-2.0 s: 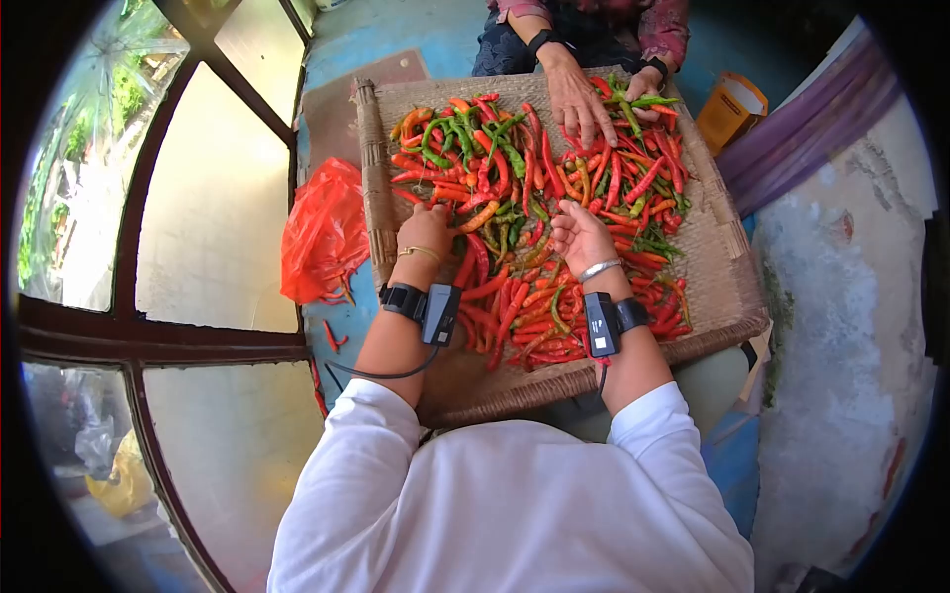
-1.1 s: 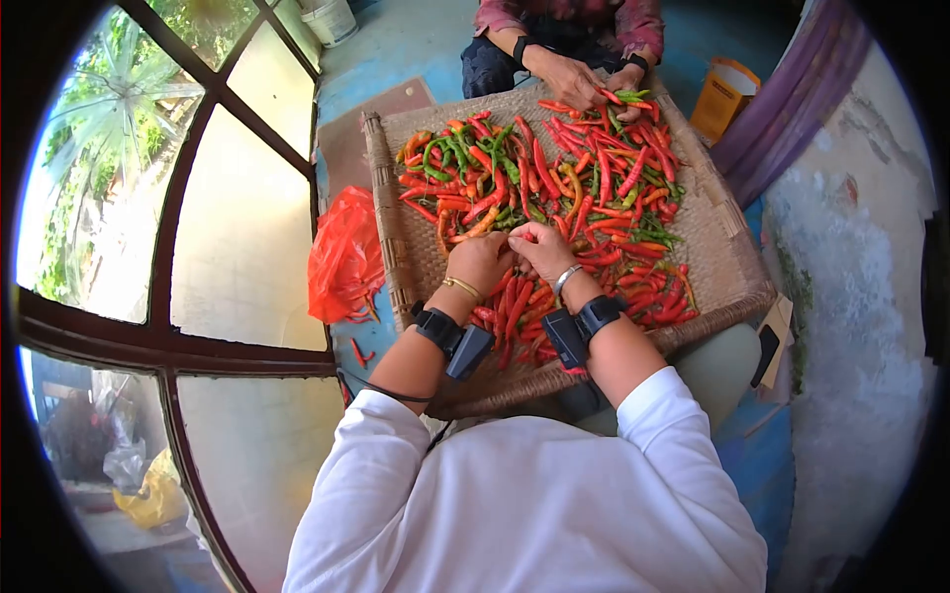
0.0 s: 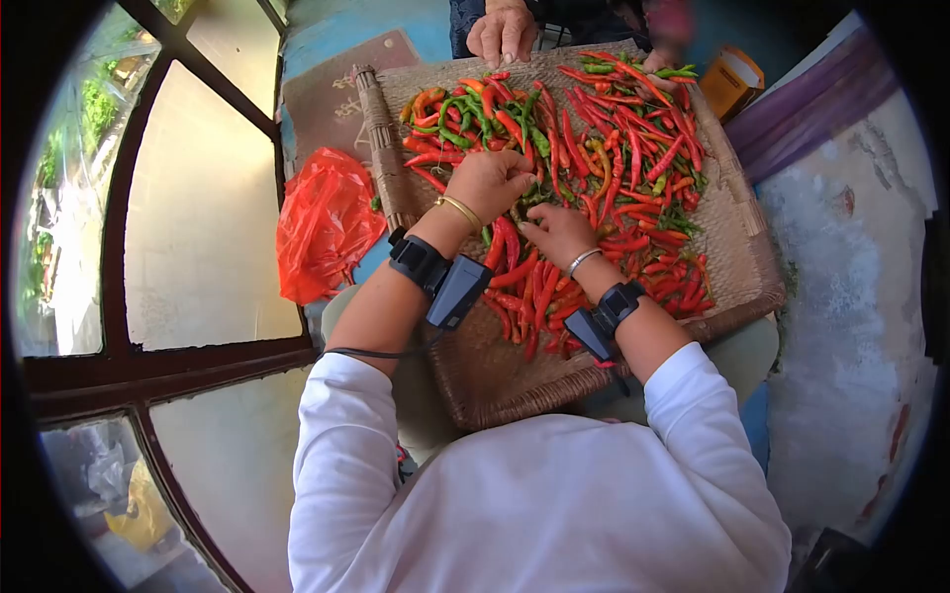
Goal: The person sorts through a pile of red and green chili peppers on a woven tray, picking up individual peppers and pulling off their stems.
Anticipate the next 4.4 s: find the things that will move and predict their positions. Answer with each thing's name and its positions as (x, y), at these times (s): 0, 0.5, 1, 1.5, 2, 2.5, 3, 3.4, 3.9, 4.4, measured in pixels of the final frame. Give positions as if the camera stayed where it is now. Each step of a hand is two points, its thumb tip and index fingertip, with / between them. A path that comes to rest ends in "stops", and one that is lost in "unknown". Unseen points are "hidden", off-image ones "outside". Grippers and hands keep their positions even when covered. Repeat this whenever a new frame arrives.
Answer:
short light green chili pepper: hidden hidden hidden (550, 167) (570, 187) hidden hidden hidden hidden hidden
slender red-orange chili pepper: hidden hidden hidden (520, 125) (520, 125) (520, 125) (527, 141) (542, 121) stops
wrinkled green chili pepper: hidden hidden hidden hidden hidden hidden (505, 167) (505, 167) (523, 160) (531, 155)
left hand: (529, 180)/(522, 172) (513, 219)/(519, 207) (522, 212)/(513, 205) (532, 189)/(527, 173) (536, 195)/(535, 187) (558, 164)/(552, 155) (508, 117)/(511, 126) (523, 130)/(522, 133) (530, 136)/(527, 138) (535, 181)/(532, 175)
right hand: (523, 226)/(532, 218) (520, 227)/(528, 234) (603, 130)/(596, 132) (557, 184)/(577, 189) (586, 189)/(585, 200) (578, 171)/(582, 135) (557, 173)/(545, 186) (646, 119)/(624, 114) (550, 197)/(553, 177) (566, 201)/(561, 189)

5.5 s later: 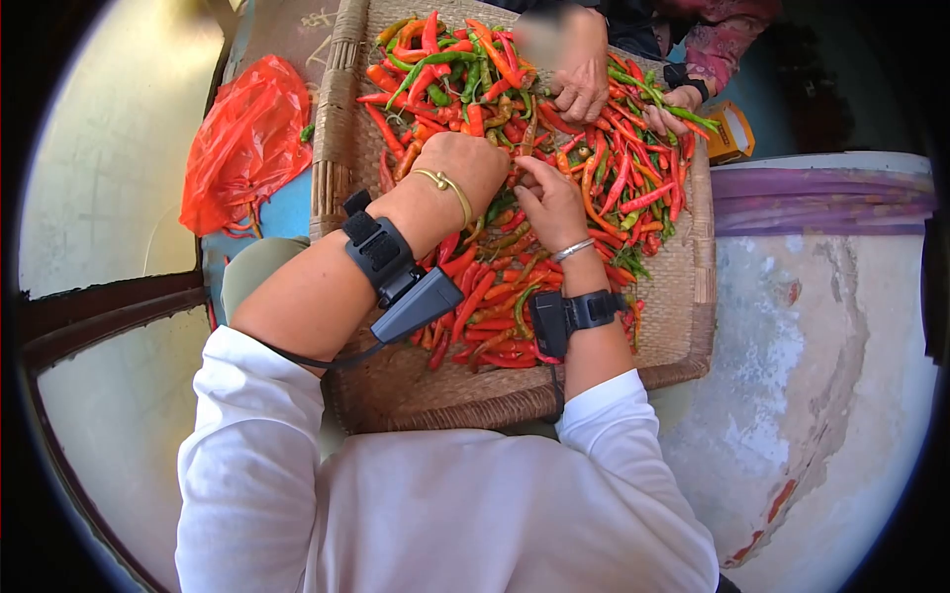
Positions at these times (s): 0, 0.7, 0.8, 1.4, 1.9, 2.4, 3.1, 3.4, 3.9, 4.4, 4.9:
red-orange chili pepper: hidden hidden hidden hidden hidden (546, 206) (581, 172) (599, 109) hidden hidden hidden
olive green chili pepper: hidden hidden hidden hidden hidden hidden hidden (522, 191) (518, 188) (588, 142) hidden
left hand: (487, 177)/(480, 168) (514, 170)/(515, 148) (535, 175)/(536, 151) (481, 165)/(477, 164) (483, 184)/(484, 173) (517, 210)/(526, 183) (502, 167)/(485, 163) (512, 180)/(500, 172) (489, 174)/(482, 162) (467, 203)/(469, 201) (490, 188)/(482, 180)
right hand: (521, 190)/(520, 164) (551, 167)/(557, 155) (559, 167)/(562, 161) (624, 158)/(611, 152) (506, 181)/(508, 167) (563, 188)/(553, 188) (624, 179)/(613, 173) (562, 173)/(554, 153) (536, 203)/(524, 189) (640, 170)/(634, 156) (514, 194)/(504, 185)

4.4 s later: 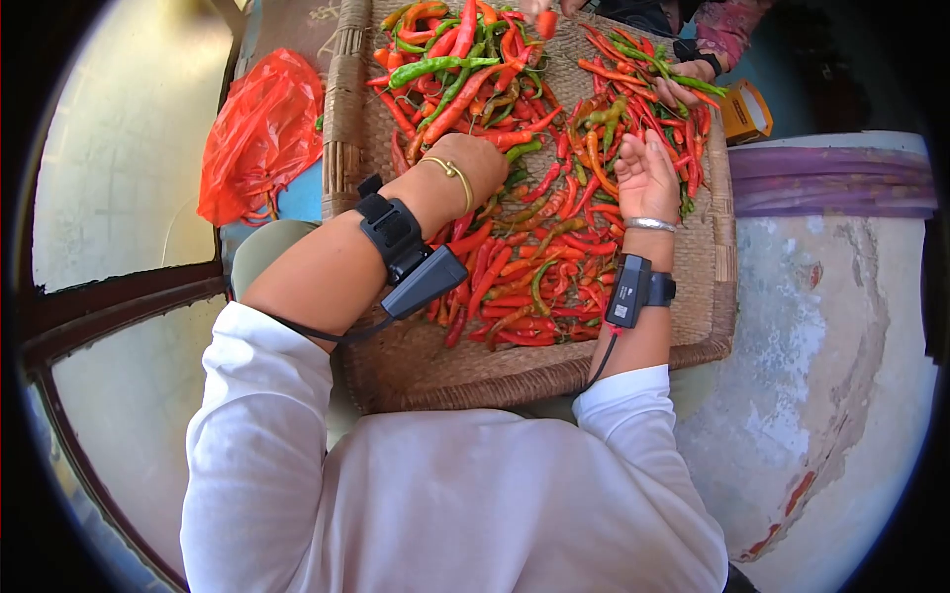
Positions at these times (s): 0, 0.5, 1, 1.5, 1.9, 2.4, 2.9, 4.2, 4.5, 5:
yellow-orange chili pepper: hidden (516, 155) (544, 176) (631, 114) (615, 89) stops
left hand: (480, 179)/(482, 176) (502, 161)/(493, 154) (493, 193)/(486, 178) (499, 227)/(496, 214) (515, 213)/(510, 194) (538, 179)/(536, 163) (451, 163)/(450, 157) (468, 124)/(445, 115) (468, 113)/(445, 105) (530, 142)/(512, 142)
right hand: (654, 142)/(647, 129) (525, 165)/(515, 158) (585, 152)/(580, 154) (670, 147)/(662, 133) (570, 168)/(563, 157) (555, 170)/(547, 170) (641, 147)/(642, 138) (628, 147)/(607, 136) (564, 162)/(547, 157) (518, 189)/(508, 194)

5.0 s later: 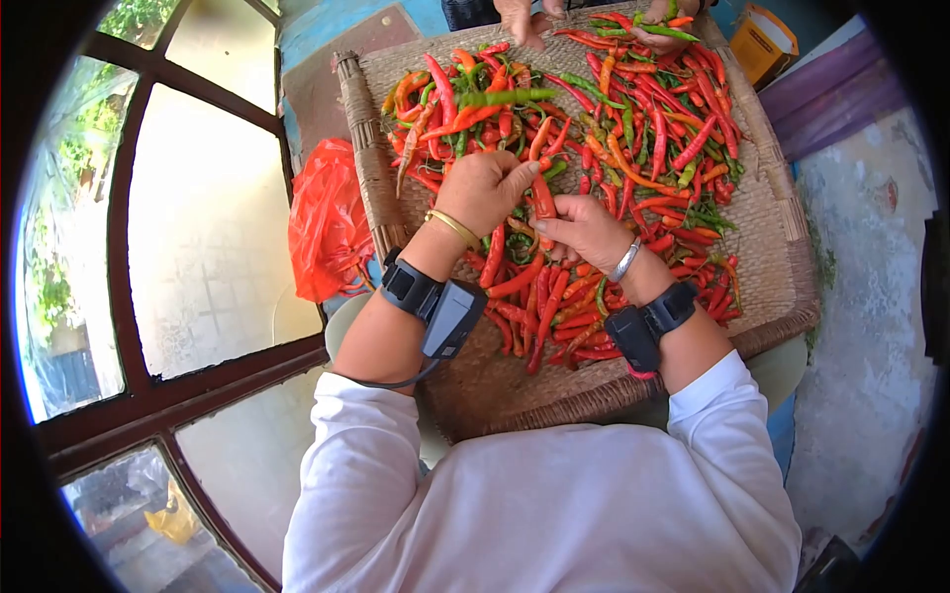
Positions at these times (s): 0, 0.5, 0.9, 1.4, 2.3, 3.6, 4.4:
plump red chili pepper: (543, 202) (575, 81) stops
dark green chili pepper: hidden hidden (543, 168) (558, 210) (579, 107) stops
long green chili pepper: (508, 98) (508, 98) (508, 98) (508, 98) (556, 198) (606, 99) (606, 99)
tapered orange chili pepper: hidden hidden hidden hidden hidden (580, 164) (597, 113)
left hand: (531, 175)/(519, 179) (493, 153)/(491, 133) (509, 174)/(504, 167) (542, 204)/(533, 190) (531, 195)/(525, 185) (548, 207)/(557, 183) (518, 194)/(499, 181)
right hand: (535, 222)/(533, 227) (611, 155)/(595, 153) (567, 188)/(554, 189) (560, 190)/(559, 205) (551, 204)/(549, 205) (587, 165)/(576, 178) (599, 157)/(582, 161)

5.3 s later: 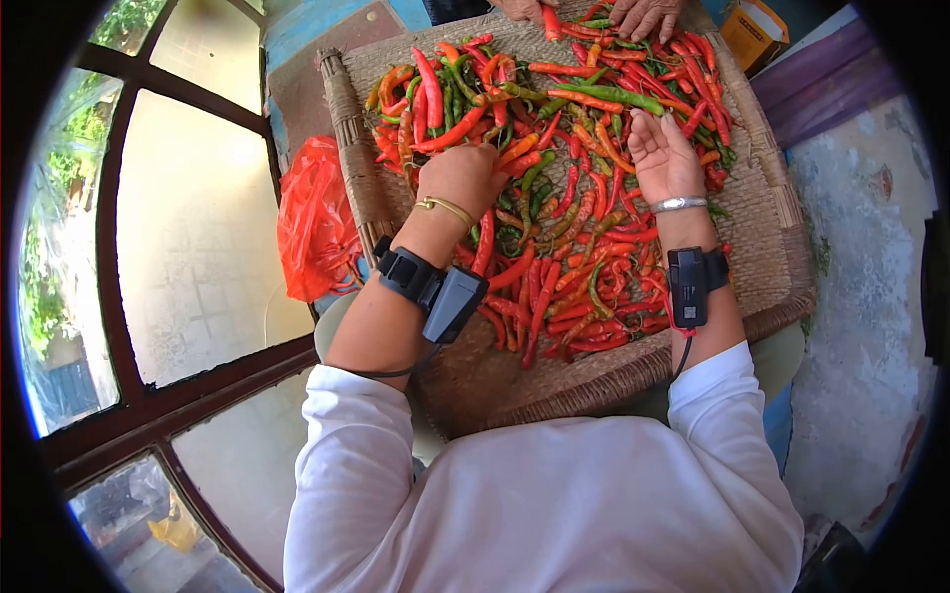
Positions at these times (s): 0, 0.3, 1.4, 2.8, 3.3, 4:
thick orange chili pepper: (518, 150) (518, 150) (561, 207) hidden hidden hidden
smooth green chili pepper: hidden hidden hidden (539, 175) (543, 165) (612, 67)
left hand: (502, 174)/(490, 163) (496, 181)/(485, 170) (510, 196)/(496, 181) (513, 183)/(496, 172) (513, 179)/(500, 176) (520, 196)/(505, 198)
right hand: (670, 112)/(651, 106) (606, 140)/(590, 135) (549, 206)/(563, 219) (600, 142)/(586, 143) (552, 205)/(540, 191) (649, 112)/(638, 95)

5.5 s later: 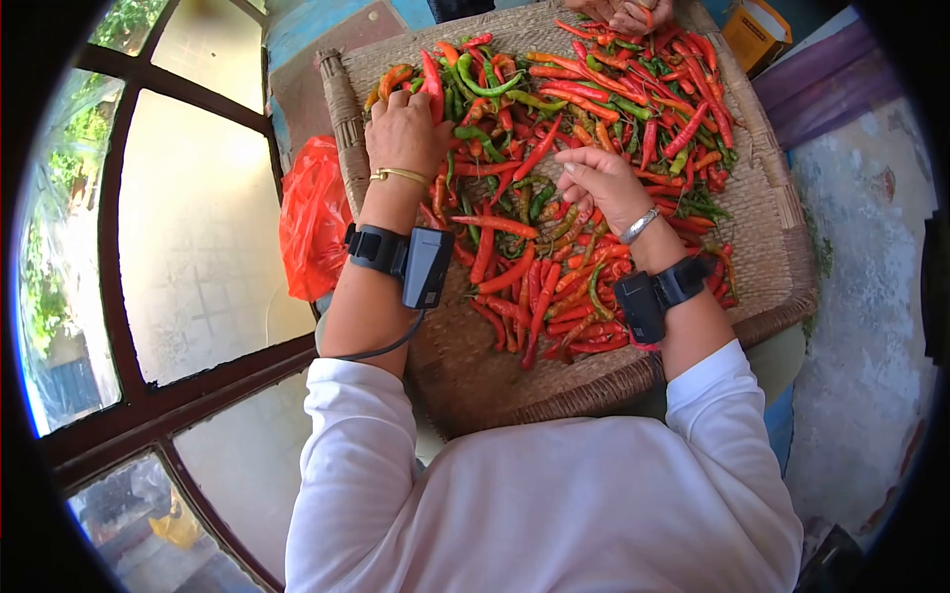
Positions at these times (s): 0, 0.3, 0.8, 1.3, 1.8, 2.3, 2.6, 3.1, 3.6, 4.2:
large red chili pepper: (432, 85) (440, 84) (559, 164) (607, 125) (599, 69) (599, 69) (599, 69) (599, 69) (599, 69) hidden
long red-orange chili pepper: (497, 225) (497, 225) (497, 225) (497, 225) (520, 240) (538, 198) (576, 120) (620, 78) stops
left hand: (445, 124)/(424, 100) (439, 126)/(425, 118) (517, 189)/(509, 176) (507, 225)/(490, 212) (510, 243)/(501, 224) (528, 207)/(523, 193) (506, 191)/(499, 180) (518, 190)/(495, 188) (560, 213)/(540, 214) (512, 188)/(503, 184)
right hand: (571, 161)/(558, 158) (553, 184)/(544, 180) (546, 175)/(529, 176) (623, 110)/(600, 126) (594, 140)/(579, 138) (539, 211)/(532, 207) (615, 139)/(605, 146) (567, 169)/(557, 165) (551, 175)/(547, 185) (590, 143)/(576, 143)

